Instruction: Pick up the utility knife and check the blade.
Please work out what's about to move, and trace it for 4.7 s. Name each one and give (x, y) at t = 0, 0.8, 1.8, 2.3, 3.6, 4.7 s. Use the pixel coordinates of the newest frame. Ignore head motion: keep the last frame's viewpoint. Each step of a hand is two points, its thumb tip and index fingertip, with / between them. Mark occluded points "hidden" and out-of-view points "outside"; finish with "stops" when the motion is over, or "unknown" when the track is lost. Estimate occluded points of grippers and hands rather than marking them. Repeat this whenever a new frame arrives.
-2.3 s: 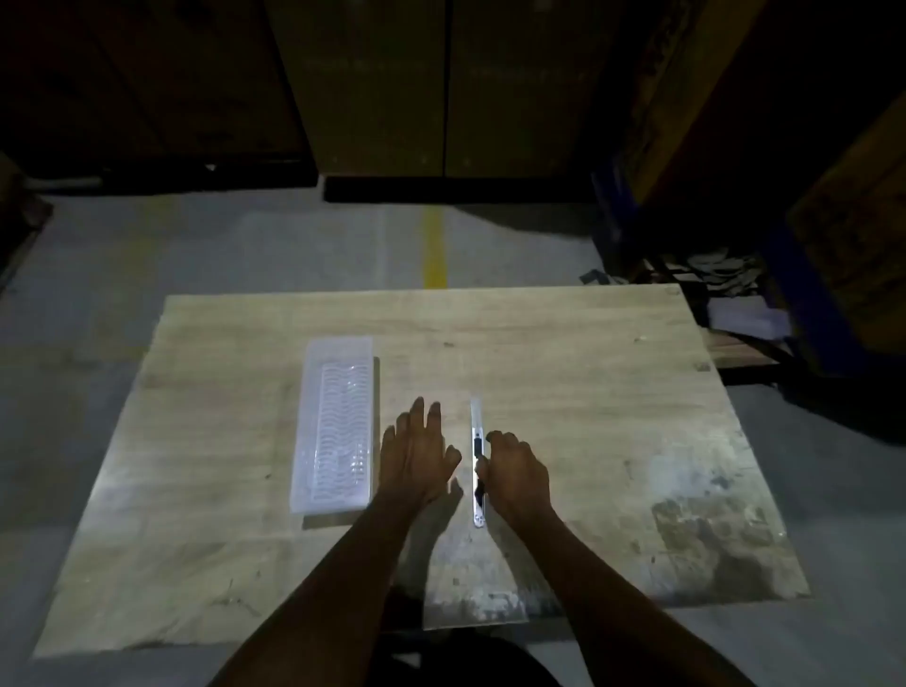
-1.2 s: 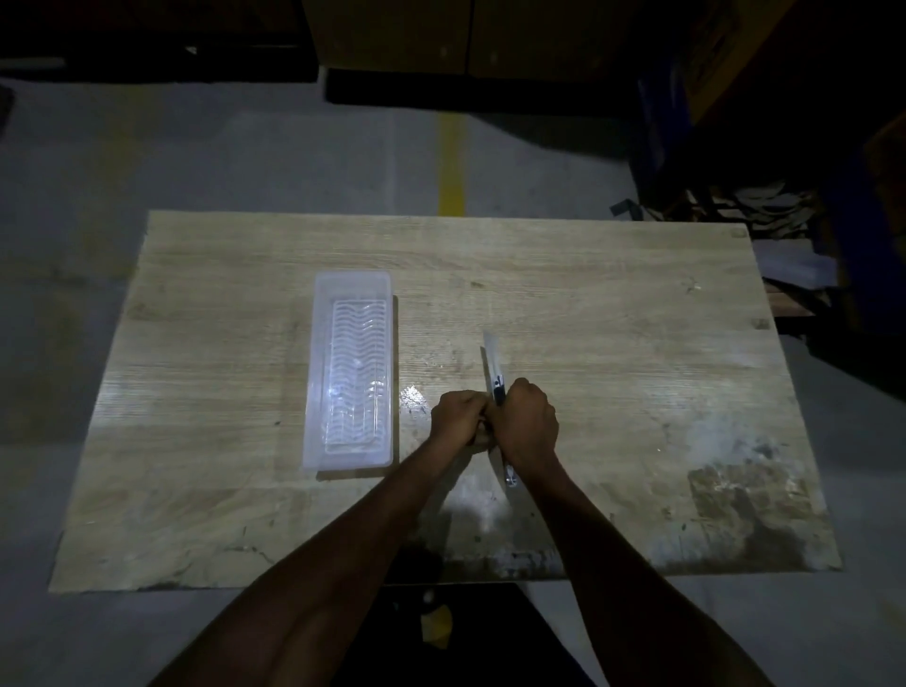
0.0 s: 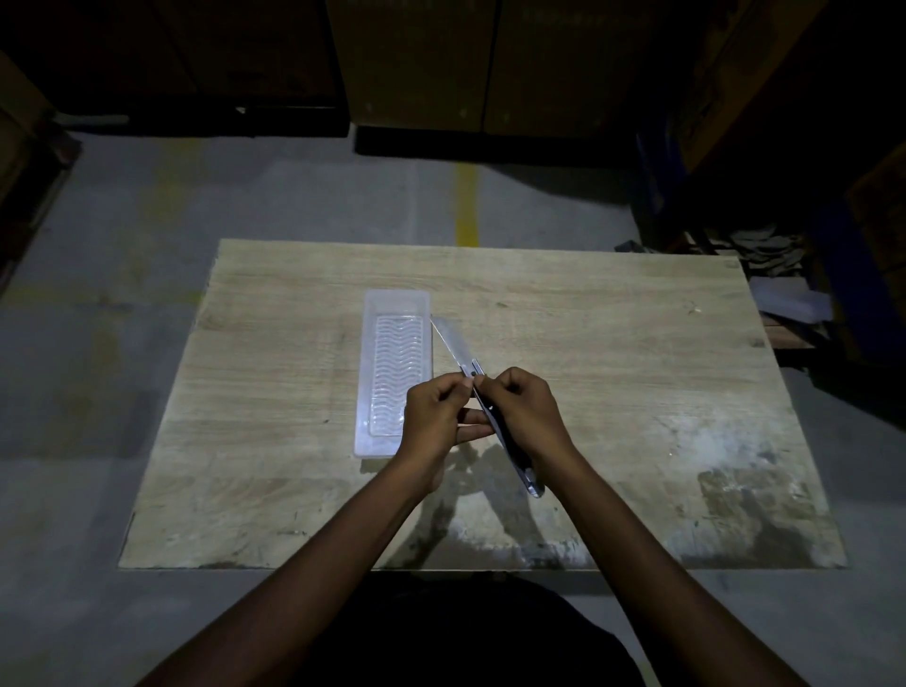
silver utility knife: (497, 422) (473, 416) (470, 410) (475, 397) (481, 405) (543, 428)
left hand: (468, 385)/(487, 392) (441, 379)/(456, 380) (431, 370)/(446, 367) (449, 374)/(467, 357) (464, 383)/(470, 372) (400, 404)/(411, 393)
right hand: (476, 373)/(491, 403) (475, 414)/(494, 447) (481, 428)/(482, 442) (503, 430)/(499, 419) (488, 427)/(494, 430) (539, 448)/(546, 453)

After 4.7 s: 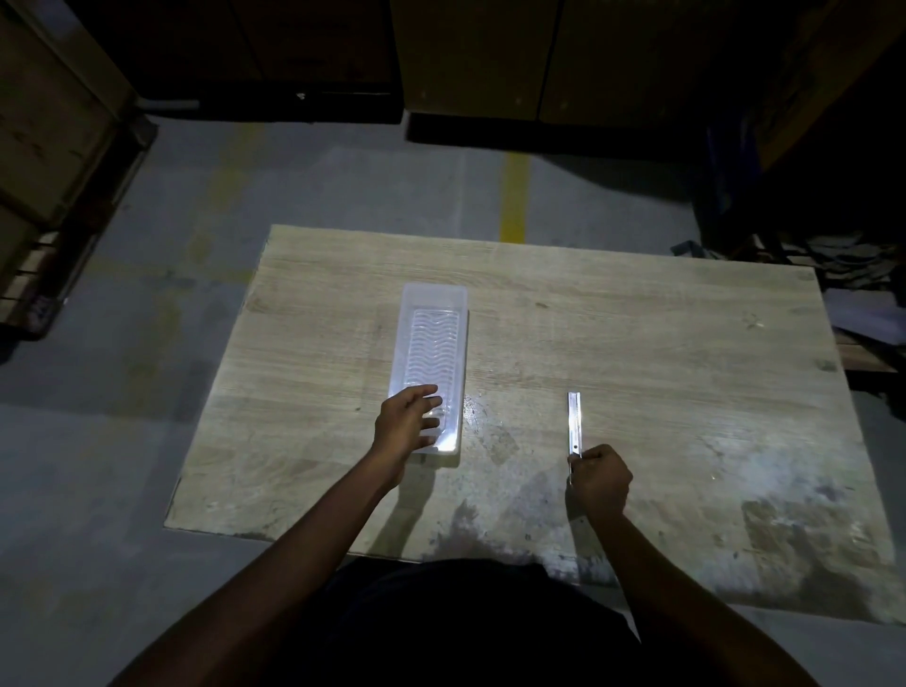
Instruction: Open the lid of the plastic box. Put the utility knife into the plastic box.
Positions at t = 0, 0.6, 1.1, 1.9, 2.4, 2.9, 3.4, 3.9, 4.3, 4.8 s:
silver utility knife: (575, 436) (580, 436) (580, 436) (580, 436) (580, 436) (580, 436) (580, 436) (573, 436) (568, 439) (509, 409)
clear plastic box with hinged lid: (429, 368) (421, 371) (419, 371) (415, 370) (452, 374) (441, 385) (438, 389) stops
left hand: (430, 402)/(441, 391) (392, 408)/(405, 398) (359, 423)/(373, 412) (375, 433)/(386, 421) (415, 434)/(423, 417) (403, 447)/(404, 425) (409, 456)/(403, 433) (411, 455)/(406, 436) (408, 455)/(410, 436) (403, 457)/(404, 452)
right hand: (569, 458)/(577, 463) (497, 423)/(498, 412) (389, 453)/(404, 417) (366, 440)/(392, 398) (461, 411)/(471, 384) (538, 458)/(539, 446) (550, 481)/(558, 480) (561, 456)/(581, 452) (558, 458)/(574, 453) (497, 425)/(513, 430)

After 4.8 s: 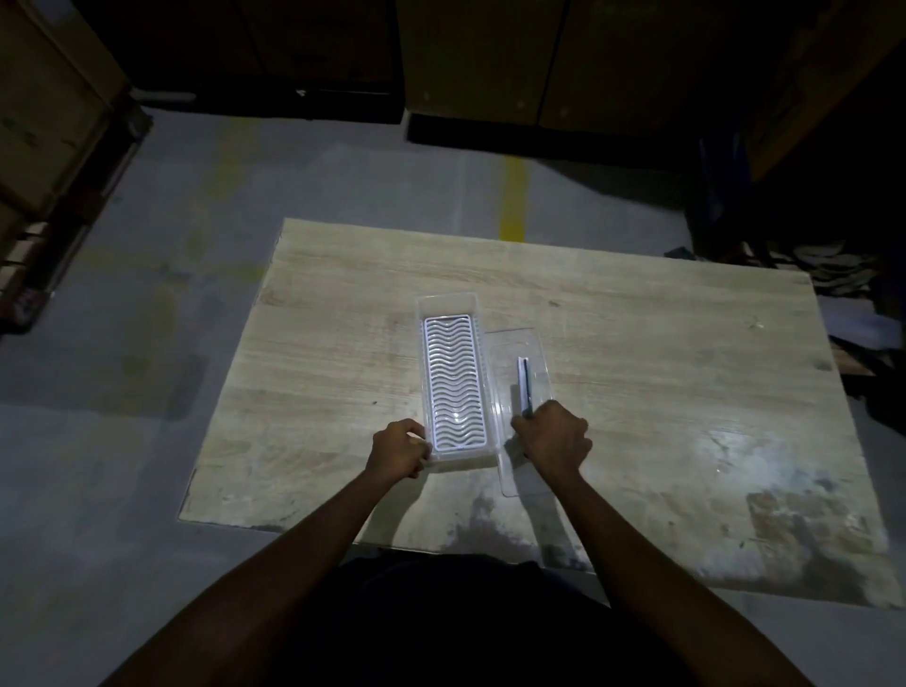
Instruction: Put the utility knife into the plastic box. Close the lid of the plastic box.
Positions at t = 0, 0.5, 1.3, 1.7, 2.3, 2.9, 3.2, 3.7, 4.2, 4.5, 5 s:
silver utility knife: (527, 402) (454, 384) (451, 390) stops
left hand: (425, 449)/(426, 443) (427, 432)/(423, 433) (426, 432)/(423, 433) (421, 437)/(420, 436) (421, 461)/(422, 444) (425, 455)/(417, 421) (420, 453)/(419, 420) (412, 454)/(425, 424) (426, 460)/(426, 450) (425, 456)/(426, 443) (424, 453)/(425, 442)
right hand: (517, 417)/(531, 423) (444, 399)/(471, 395) (440, 394)/(471, 392) (531, 413)/(547, 410) (568, 477)/(576, 470) (499, 382)/(504, 355) (443, 413)/(440, 385) (434, 465)/(427, 436) (495, 438)/(503, 435) (494, 438)/(498, 449) (500, 442)/(500, 459)

